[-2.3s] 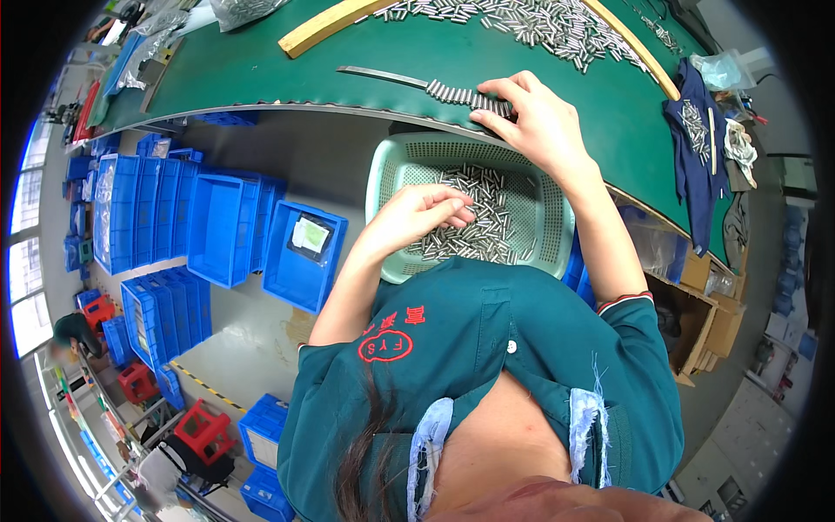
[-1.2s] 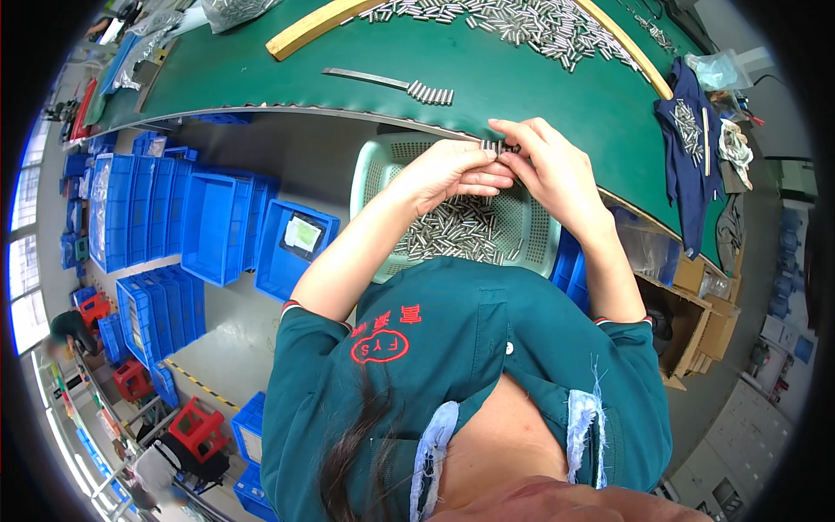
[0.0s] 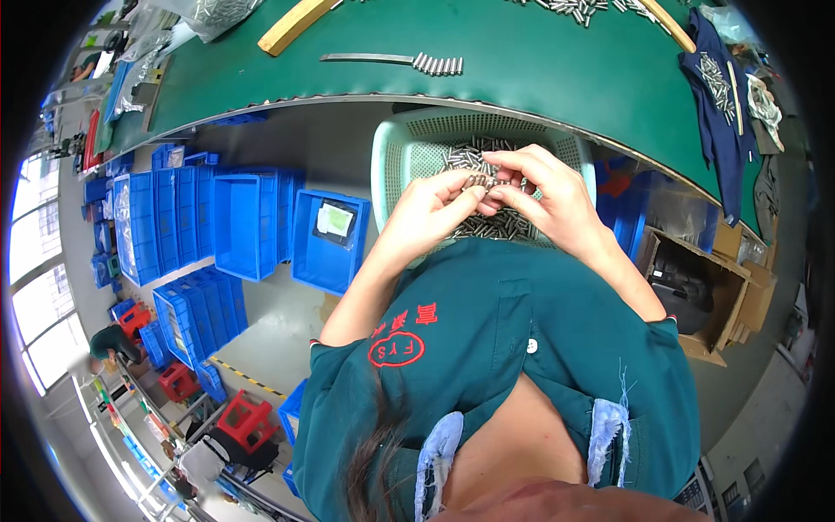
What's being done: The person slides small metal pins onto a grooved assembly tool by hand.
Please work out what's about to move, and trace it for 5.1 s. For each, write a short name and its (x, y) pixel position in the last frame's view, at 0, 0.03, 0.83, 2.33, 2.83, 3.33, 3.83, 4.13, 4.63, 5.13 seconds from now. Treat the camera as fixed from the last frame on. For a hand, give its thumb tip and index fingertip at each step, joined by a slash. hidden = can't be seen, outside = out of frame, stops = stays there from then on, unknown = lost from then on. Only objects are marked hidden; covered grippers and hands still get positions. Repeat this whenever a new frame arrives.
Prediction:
left hand: (481, 188)/(496, 186) (480, 191)/(496, 189) (476, 198)/(487, 194) (482, 194)/(494, 201) (488, 208)/(492, 211) unknown
right hand: (501, 188)/(490, 154) (500, 190)/(489, 156) (493, 198)/(481, 174) (495, 168)/(476, 172) (483, 188)/(484, 188) (502, 164)/(491, 171) (493, 188)/(491, 185) (597, 112)/(595, 110) (700, 60)/(694, 51) (435, 82)/(451, 50)

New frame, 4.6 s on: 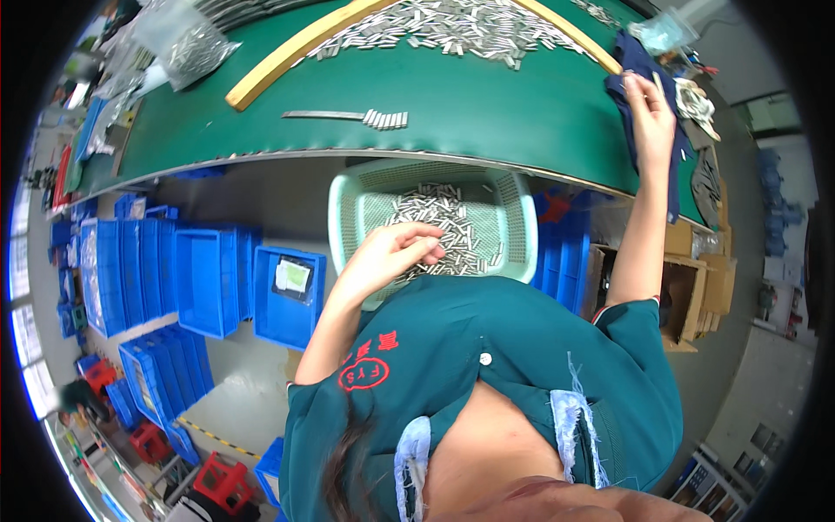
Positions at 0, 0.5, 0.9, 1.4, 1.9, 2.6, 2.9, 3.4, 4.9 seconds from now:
row of small metal pins: (385, 120) (386, 119) (386, 118) (463, 132) (465, 135) (453, 132) (407, 120) (396, 121) (456, 170)
left hand: (431, 241)/(439, 233) (428, 239)/(437, 232) (431, 234)/(441, 228) (436, 167)/(443, 157) (453, 146)/(450, 125) (428, 141)/(431, 125) (386, 137)/(388, 122) (416, 184)/(424, 167) (454, 174)/(467, 175)
right hand: (628, 79)/(623, 73) (387, 134)/(401, 102) (384, 126)/(397, 104) (461, 141)/(463, 120) (470, 154)/(472, 129) (441, 143)/(449, 125) (397, 128)/(402, 110) (393, 129)/(401, 113) (466, 176)/(452, 140)

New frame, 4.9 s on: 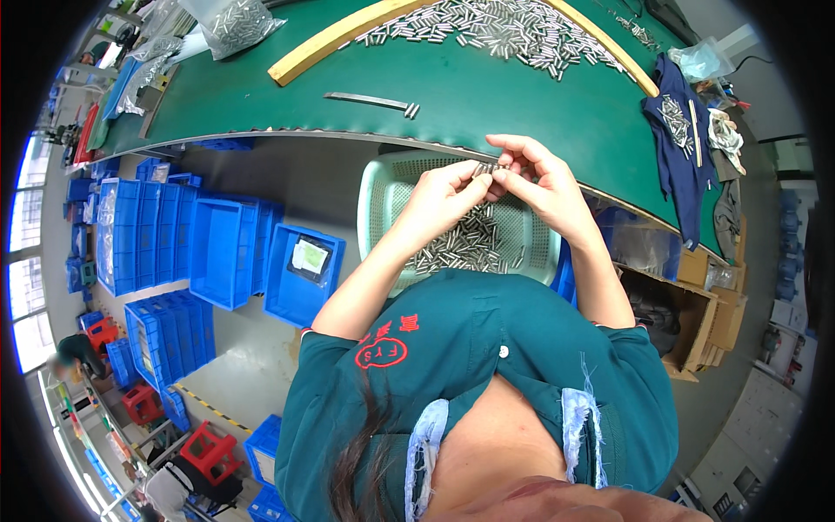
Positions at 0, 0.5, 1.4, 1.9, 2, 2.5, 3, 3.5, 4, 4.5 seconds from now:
row of small metal pins: (493, 170) (479, 195) (470, 200) (465, 208) (465, 208) (458, 228) (473, 219) hidden hidden hidden
pair of small metal pins: (411, 111) (411, 111) (411, 111) (411, 111) (411, 111) (411, 111) (411, 111) (411, 111) (422, 107) (452, 187)
left hand: (487, 174)/(499, 177) (473, 204)/(485, 203) (462, 214)/(467, 213) (465, 213)/(474, 223) (463, 214)/(472, 225) (466, 239)/(460, 248) (448, 223)/(457, 225) (434, 204)/(446, 205) (437, 205)/(448, 206) (445, 191)/(453, 187)
right hand: (498, 177)/(489, 141) (482, 205)/(466, 175) (473, 208)/(465, 186) (475, 207)/(461, 197) (474, 208)/(460, 200) (460, 221)/(457, 224) (474, 197)/(463, 211) (463, 194)/(462, 187) (416, 117)/(433, 100) (450, 196)/(456, 175)

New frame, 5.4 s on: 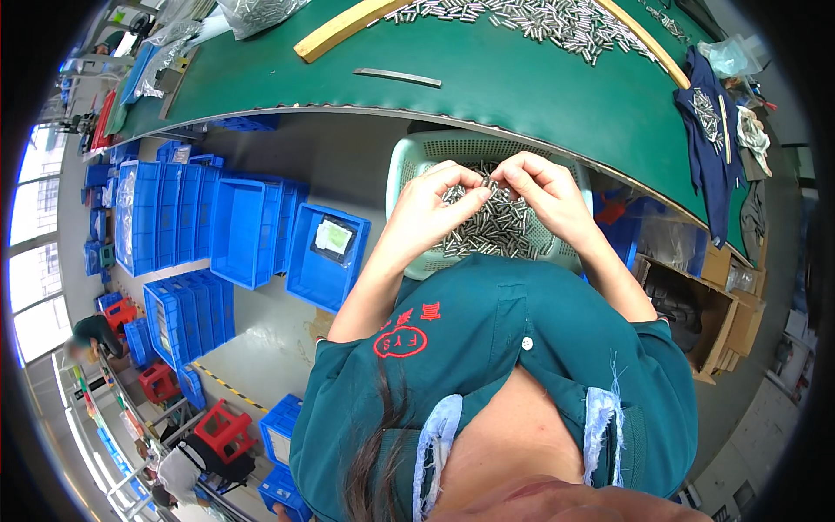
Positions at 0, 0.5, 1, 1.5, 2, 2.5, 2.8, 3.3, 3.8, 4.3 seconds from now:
bunch of small metal pins: hidden hidden hidden hidden hidden (521, 58) (526, 65) (533, 74) (540, 75) (531, 108)
left hand: (486, 195)/(477, 190) (485, 203)/(479, 193) (452, 175)/(451, 166) (435, 113)/(439, 94) (513, 40)/(522, 31) (495, 63)/(504, 54) (504, 69)/(506, 60) (489, 36)/(494, 28) (492, 70)/(497, 64) (508, 109)/(507, 101)
right hand: (503, 172)/(493, 177) (502, 171)/(499, 190) (507, 183)/(504, 183) (566, 30)/(559, 22) (532, 62)/(534, 47) (531, 73)/(541, 70) (531, 66)/(538, 58) (518, 81)/(524, 72) (527, 84)/(532, 67) (526, 120)/(531, 102)

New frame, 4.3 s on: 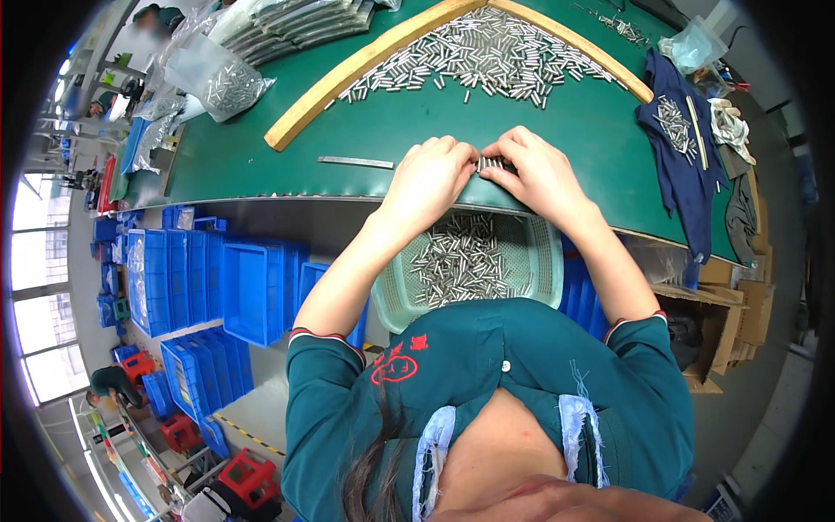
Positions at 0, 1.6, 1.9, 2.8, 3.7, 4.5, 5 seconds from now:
bunch of small metal pins: (489, 164) (436, 171) (411, 170) stops
bunch of small metal pins: hidden hidden hidden (461, 110) (463, 132) (462, 133) (479, 130)
left hand: (468, 169)/(467, 160) (373, 170)/(377, 158) (347, 156)/(352, 143) (437, 113)/(451, 102) (452, 132)/(461, 123) (445, 130)/(438, 123) (446, 134)/(444, 130)
right hand: (487, 176)/(490, 156) (436, 179)/(441, 163) (458, 141)/(458, 122) (492, 119)/(486, 108) (485, 126)/(486, 116) (476, 130)/(472, 116) (493, 115)/(485, 101)

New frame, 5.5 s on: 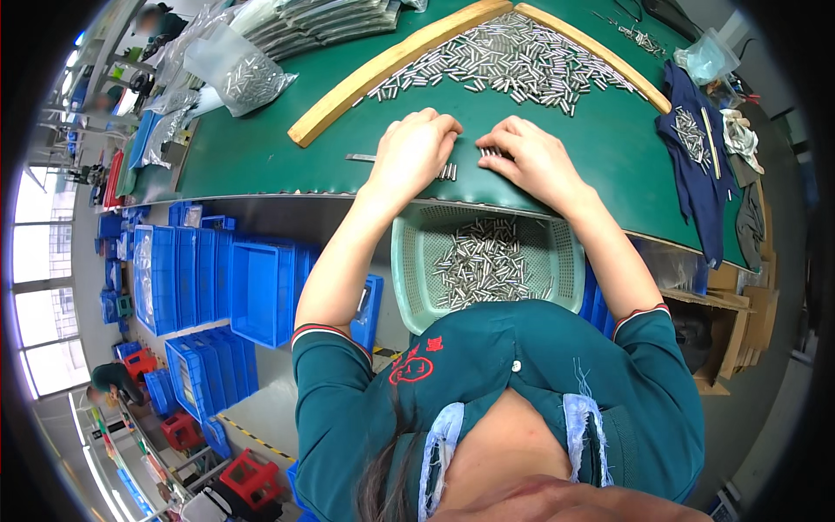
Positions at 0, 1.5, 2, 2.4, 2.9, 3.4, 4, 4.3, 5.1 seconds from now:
bunch of small metal pins: (493, 153) (463, 178) (463, 178) (463, 178) (463, 178) (463, 178) (463, 178) (463, 178) hidden
bunch of small metal pins: hidden (484, 106) (492, 132) (494, 138) (489, 143) (507, 143) (493, 145) (504, 162) (487, 186)
left hand: (451, 137)/(452, 131) (477, 111)/(477, 100) (486, 138)/(486, 123) (484, 149)/(480, 135) (467, 139)/(465, 129) (487, 157)/(478, 148) (477, 155)/(474, 149) (472, 152)/(476, 141) (489, 197)/(490, 177)
right hand: (485, 162)/(485, 146) (514, 125)/(514, 116) (516, 143)/(526, 141) (500, 149)/(504, 129) (496, 154)/(498, 130) (525, 124)/(520, 116) (493, 163)/(497, 134) (494, 175)/(498, 155) (515, 187)/(512, 175)

